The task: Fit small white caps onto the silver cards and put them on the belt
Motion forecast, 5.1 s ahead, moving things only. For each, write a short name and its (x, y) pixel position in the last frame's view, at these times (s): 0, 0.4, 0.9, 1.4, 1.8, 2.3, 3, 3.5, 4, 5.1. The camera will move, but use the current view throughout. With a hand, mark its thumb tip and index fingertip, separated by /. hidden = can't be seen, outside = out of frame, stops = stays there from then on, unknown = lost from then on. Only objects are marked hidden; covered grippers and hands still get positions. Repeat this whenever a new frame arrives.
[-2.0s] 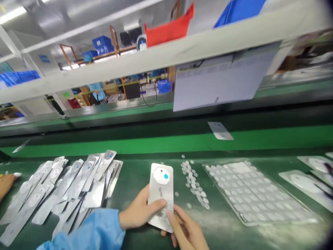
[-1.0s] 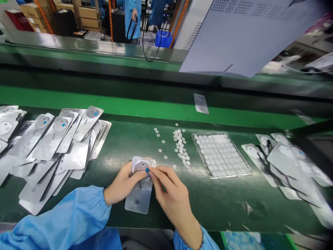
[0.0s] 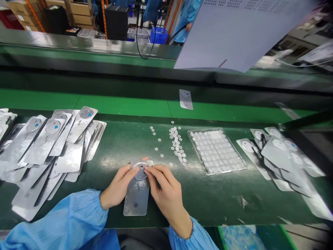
silver card: (137, 189) (138, 186) (128, 183) (165, 181) (268, 137) (272, 148) stops
silver card: (186, 99) (186, 99) (186, 99) (186, 99) (186, 99) (167, 120) (131, 162) (135, 178) (138, 186) (130, 179)
left hand: (141, 167)/(147, 159) (138, 163)/(144, 157) (146, 164)/(139, 161) (182, 160)/(173, 151) (179, 108)/(176, 98) unknown
right hand: (150, 171)/(143, 169) (168, 176)/(164, 181) outside (213, 191)/(214, 176) (307, 139)/(321, 139) outside (158, 177)/(160, 193) (157, 177)/(152, 176) (153, 171)/(143, 166) outside

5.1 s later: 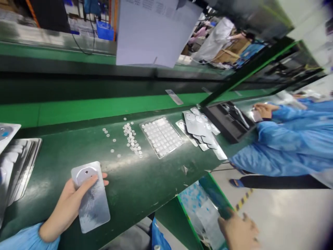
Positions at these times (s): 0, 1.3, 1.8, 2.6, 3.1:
silver card: (91, 197) (95, 202) (99, 205) (94, 209) (95, 208)
small white cap: hidden hidden (125, 190) (110, 188) (110, 189)
left hand: (99, 174)/(99, 171) (93, 172)/(102, 167) (106, 185)/(104, 168) (111, 191)/(114, 183) (111, 191)/(113, 179)
right hand: (220, 202)/(222, 206) (128, 218)/(123, 195) (125, 191)/(122, 192) (108, 189)/(112, 195) (110, 188)/(112, 196)

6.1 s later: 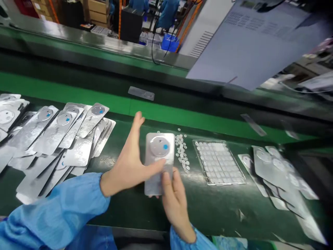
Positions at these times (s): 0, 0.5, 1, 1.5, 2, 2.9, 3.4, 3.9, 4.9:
silver card: (159, 164) (141, 174) (142, 178) (141, 177) (144, 177) (144, 174) (152, 190) stops
left hand: (174, 167)/(159, 133) (153, 163)/(149, 167) (152, 165)/(147, 175) (146, 156)/(149, 169) (149, 155)/(148, 161) (145, 152)/(141, 142) (163, 192)/(166, 184) (158, 186)/(169, 182) (159, 187)/(165, 185)

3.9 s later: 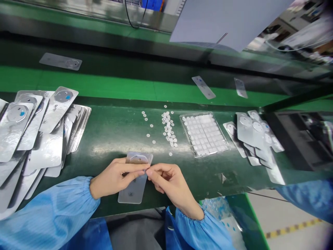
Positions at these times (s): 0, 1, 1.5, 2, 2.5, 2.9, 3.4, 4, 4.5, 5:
silver card: (135, 178) (133, 177) (132, 177) (132, 177) (136, 184) (137, 183) (137, 183) (131, 180) (100, 123) (67, 62)
silver card: (203, 87) (203, 87) (203, 87) (203, 87) (203, 87) (203, 87) (203, 87) (203, 87) (203, 87) (168, 71)
small white cap: (146, 171) (144, 171) (141, 163) (140, 161) (142, 164) (142, 166) (142, 165) hidden hidden hidden
left hand: (142, 173)/(152, 166) (144, 173)/(149, 170) (140, 171)/(136, 141) (139, 167)/(129, 135) (141, 164)/(144, 164) (139, 166)/(145, 160) (140, 167)/(144, 158) (137, 155)/(133, 144) unknown
right hand: (144, 173)/(145, 178) (144, 172)/(144, 178) (143, 165)/(140, 170) (142, 165)/(139, 169) (144, 166)/(140, 165) (145, 166)/(143, 172) (143, 166)/(144, 173) (158, 162)/(150, 160) (156, 166)/(144, 167) (157, 164)/(143, 167)

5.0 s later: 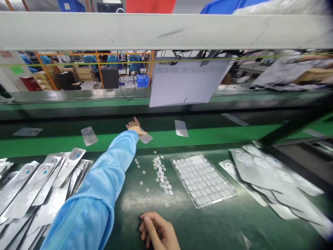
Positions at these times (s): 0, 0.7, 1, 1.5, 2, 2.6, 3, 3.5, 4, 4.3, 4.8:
silver card: (143, 135) (126, 218) (122, 229) (124, 235) (123, 236) (121, 230) (123, 224) (123, 226) (123, 226) (121, 227) (119, 225)
left hand: (147, 131)/(139, 121) (129, 196)/(131, 195) (131, 208)/(127, 216) (127, 213)/(125, 224) (127, 211)/(126, 222) (127, 205)/(131, 206) (127, 205)/(128, 203) (127, 204)/(130, 202) (127, 205)/(131, 204) (126, 203)/(132, 202) (124, 204)/(128, 191)
right hand: (145, 218)/(137, 224) (127, 232)/outside (139, 224)/(132, 212) (136, 216)/(129, 210) (133, 214)/(130, 215) outside outside (265, 241)/outside (173, 199)/(170, 193) (171, 191)/(166, 188) (152, 195)/(151, 199)

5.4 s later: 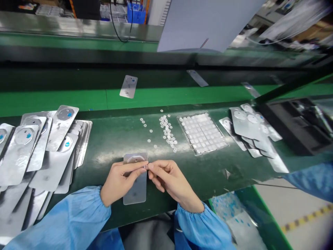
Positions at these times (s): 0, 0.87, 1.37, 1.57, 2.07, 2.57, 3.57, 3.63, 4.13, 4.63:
silver card: (135, 179) (135, 180) (137, 182) (138, 181) (140, 181) (134, 179) (111, 91) stops
silver card: (129, 86) (129, 86) (129, 86) (129, 86) (129, 86) (129, 86) (117, 114) (130, 146) (139, 183) (140, 187)
left hand: (143, 169)/(149, 163) (146, 171)/(149, 161) (146, 173)/(153, 167) (144, 172)/(147, 155) (142, 171)/(125, 141) (142, 163)/(141, 167) (133, 105)/(127, 104) (142, 128)/(135, 127) (150, 165)/(147, 170) (144, 168)/(145, 179)
right hand: (147, 165)/(148, 177) (148, 166)/(148, 175) (147, 174)/(148, 176) (148, 168)/(147, 173) (144, 166)/(142, 171) (162, 159)/(154, 167) (160, 162)/(145, 159) (155, 164)/(144, 165) (159, 180)/(153, 175) (154, 173)/(145, 170)

